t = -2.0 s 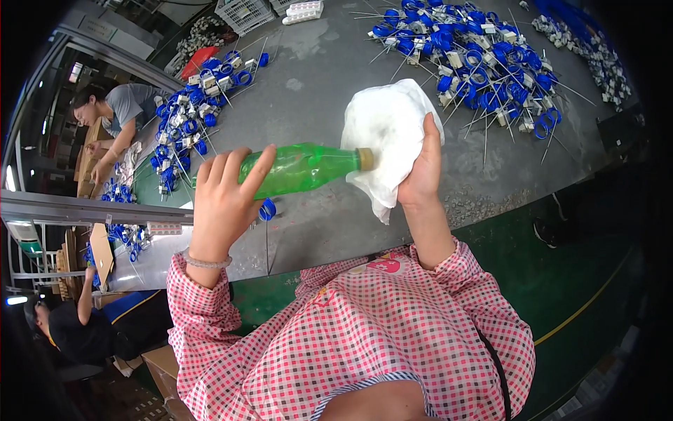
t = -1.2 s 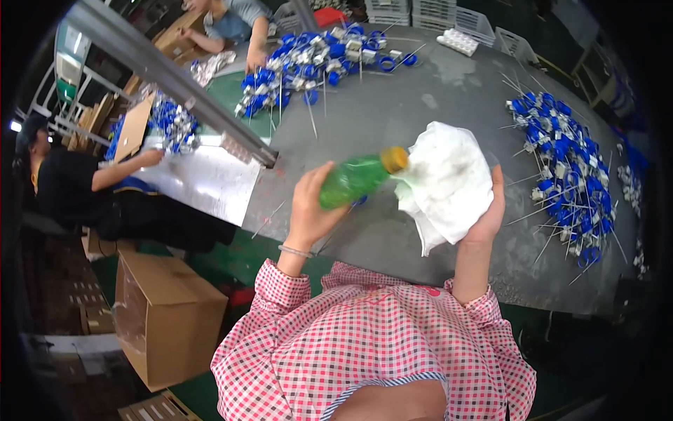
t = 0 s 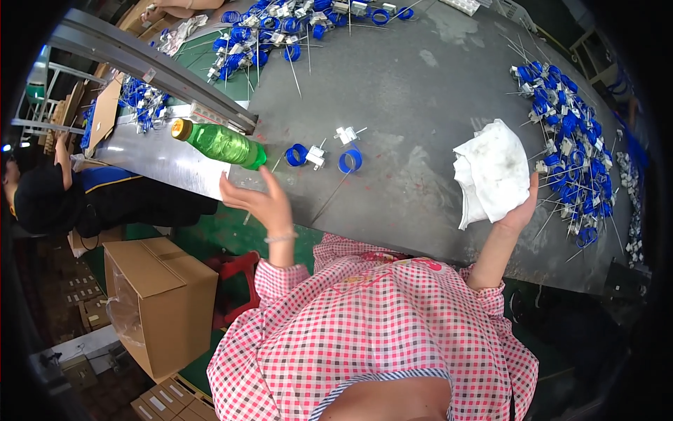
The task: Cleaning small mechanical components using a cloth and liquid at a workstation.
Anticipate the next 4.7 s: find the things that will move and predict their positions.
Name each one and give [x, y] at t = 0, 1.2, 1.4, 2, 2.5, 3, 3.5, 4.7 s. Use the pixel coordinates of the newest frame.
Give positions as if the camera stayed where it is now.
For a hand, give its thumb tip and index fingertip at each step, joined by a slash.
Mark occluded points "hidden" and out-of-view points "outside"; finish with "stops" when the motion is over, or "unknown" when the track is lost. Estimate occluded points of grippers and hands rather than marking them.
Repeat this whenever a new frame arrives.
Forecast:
white cloth: [491, 174] [492, 212] [496, 212] [498, 211] [536, 215] [488, 172] [503, 157] [513, 164]
thermostat with blue coil: hidden hidden [535, 93] [473, 121] [441, 140] [448, 168] [475, 169] [449, 138]
left hand: [271, 166]/[225, 170] [547, 123]/[550, 119] [530, 114]/[532, 111] [476, 129]/[478, 108] [435, 133]/[436, 106] [430, 177]/[453, 149] [471, 197]/[485, 179] [432, 143]/[429, 114]
right hand: [533, 172]/[510, 151] [524, 219]/[507, 195] [526, 219]/[509, 194] [528, 220]/[513, 196] [546, 230]/[537, 206] [529, 166]/[499, 139] [527, 168]/[500, 137] [518, 176]/[512, 150]

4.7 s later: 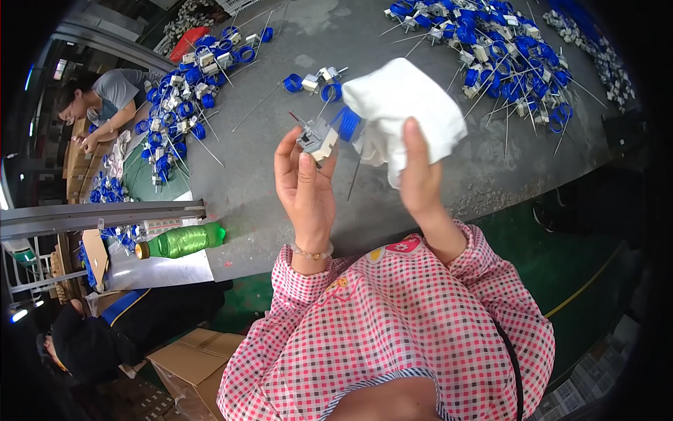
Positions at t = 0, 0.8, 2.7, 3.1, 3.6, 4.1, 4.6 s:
white cloth: [403, 114] [399, 133] [386, 124] [340, 153] [416, 129] [413, 133] [356, 129]
thermostat with blue coil: [324, 137] [307, 146] [294, 144] [293, 157] [290, 140] [302, 154] [320, 153]
left hand: [306, 155]/[295, 129] [291, 161]/[283, 135] [288, 168]/[264, 144] [309, 173]/[275, 152] [307, 160]/[239, 132] [328, 171]/[293, 139] [337, 178]/[300, 130]
right hand: [412, 123]/[397, 100] [422, 141]/[407, 112] [436, 127]/[400, 100] [318, 209]/[316, 154] [464, 118]/[433, 97] [456, 118]/[426, 99] [342, 163]/[338, 128]

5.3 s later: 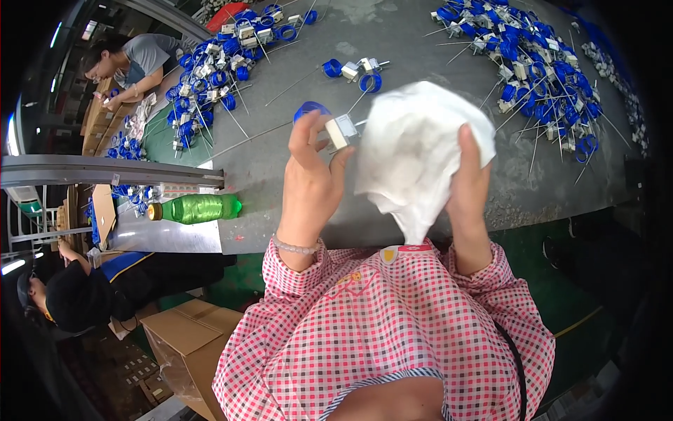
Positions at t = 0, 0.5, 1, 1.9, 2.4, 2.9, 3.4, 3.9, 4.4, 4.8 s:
white cloth: [419, 149] [401, 94] [375, 147] [383, 149] [432, 105] [398, 132] [522, 148] [524, 174] [519, 167] [511, 155]
thermostat with blue coil: [334, 128] [355, 133] [326, 143] [313, 132] [363, 150] [372, 154] [317, 104] [330, 99] stops
thermostat with blue coil: hidden hidden hidden hidden hidden hidden hidden hidden [461, 112] [447, 109]
left hand: [348, 150]/[312, 111] [369, 158]/[329, 112] [351, 160]/[316, 117] [340, 143]/[301, 110] [348, 147]/[353, 132] [366, 156]/[362, 142] [327, 110]/[315, 99] [431, 79]/[432, 68] [449, 108]/[452, 95] [449, 123]/[446, 99]
right hand: [459, 132]/[453, 113] [382, 124]/[393, 89] [369, 172]/[360, 146] [397, 171]/[395, 143] [423, 129]/[419, 103] [389, 144]/[383, 135] [554, 144]/[543, 129] [561, 189]/[547, 155] [551, 177]/[540, 152] [547, 168]/[535, 144]

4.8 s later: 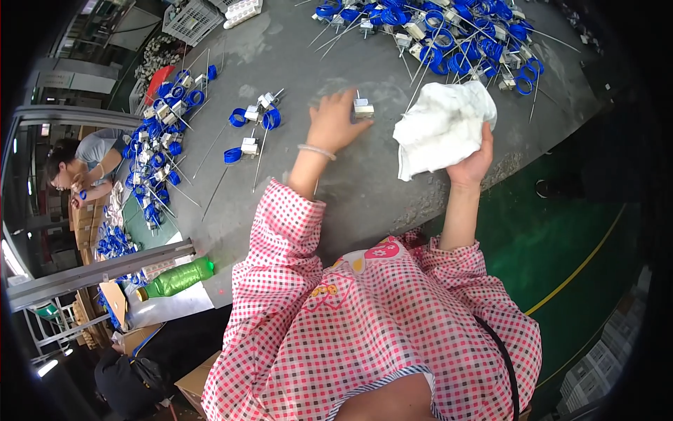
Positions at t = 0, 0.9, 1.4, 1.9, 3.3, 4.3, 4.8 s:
white cloth: [443, 126] [353, 146] [302, 180] [341, 155] [339, 194] [310, 173] [346, 133]
thermostat with blue coil: [361, 108] [257, 171] [265, 197] [254, 182] [271, 170] [268, 167] [282, 165]
left hand: [367, 122]/[356, 99] [271, 198]/[233, 179] [293, 206]/[252, 184] [266, 205]/[234, 174] [287, 189]/[260, 168] [302, 189]/[260, 157] [306, 182]/[258, 155]
right hand: [488, 123]/[467, 102] [364, 168]/[375, 127] [312, 229]/[298, 194] [360, 177]/[346, 143] [350, 215]/[345, 187] [302, 201]/[297, 173] [333, 157]/[329, 135]

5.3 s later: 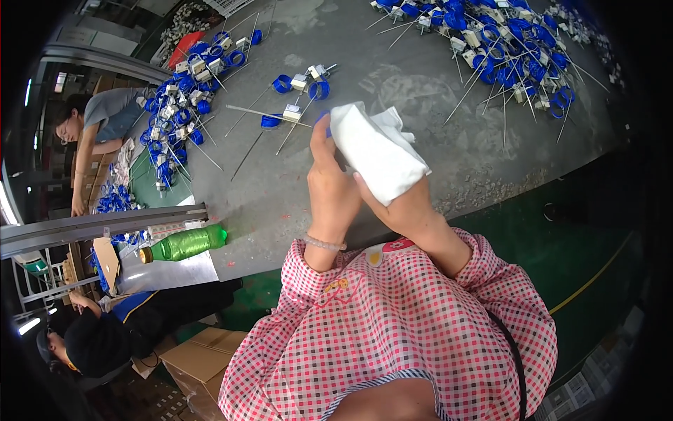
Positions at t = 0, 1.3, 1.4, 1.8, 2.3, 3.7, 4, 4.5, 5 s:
white cloth: [379, 149] [415, 109] [391, 112] [383, 123] [401, 125] [478, 114] [474, 123] [482, 127] [480, 127]
thermostat with blue coil: [329, 132] [346, 138] [344, 142] [349, 153] [364, 153] [292, 157] hidden hidden hidden
thermostat with blue coil: hidden hidden hidden hidden hidden hidden hidden [460, 22] [455, 44]
left hand: [364, 159]/[324, 118] [359, 157]/[329, 125] [357, 158]/[327, 127] [358, 165]/[335, 137] [372, 167]/[345, 141] [305, 167]/[283, 157] [337, 140]/[326, 131] [464, 35]/[472, 26] [447, 53]/[454, 37]
right hand: [361, 178]/[361, 145] [419, 135]/[406, 104] [417, 141]/[394, 104] [378, 151]/[377, 122] [387, 139]/[395, 115] [510, 102]/[500, 88] [504, 110]/[488, 92] [509, 114]/[493, 94] [511, 114]/[496, 94]

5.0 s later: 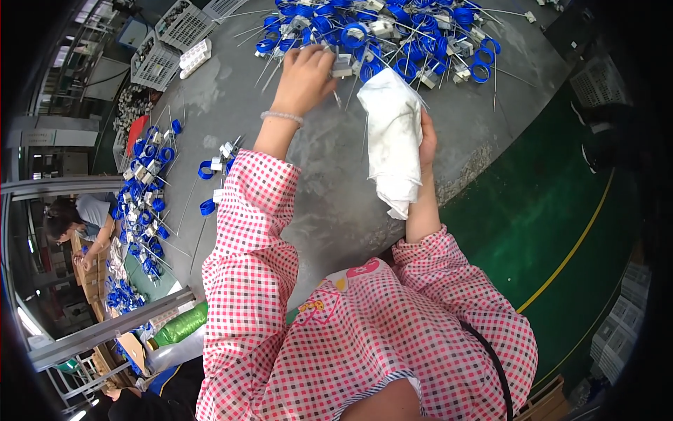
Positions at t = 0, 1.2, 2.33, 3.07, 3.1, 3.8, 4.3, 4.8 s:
white cloth: [392, 139] [265, 226] [280, 186] [239, 211] [242, 221] [297, 153] [277, 210] [249, 205]
thermostat with blue coil: [338, 63] [264, 243] [244, 228] [233, 226] [231, 228] [179, 258] [243, 239] [259, 251]
left hand: [334, 76]/[333, 57] [267, 248]/[245, 243] [253, 235]/[220, 227] [235, 238]/[206, 235] [238, 237]/[207, 233] [188, 273]/[166, 256] [250, 248]/[213, 237] [247, 251]/[231, 243]
right hand: [423, 108]/[398, 95] [265, 252]/[255, 230] [275, 216]/[272, 183] [245, 230]/[240, 205] [242, 238]/[236, 216] [307, 121]/[301, 123] [275, 189]/[262, 179] [278, 192]/[259, 189]

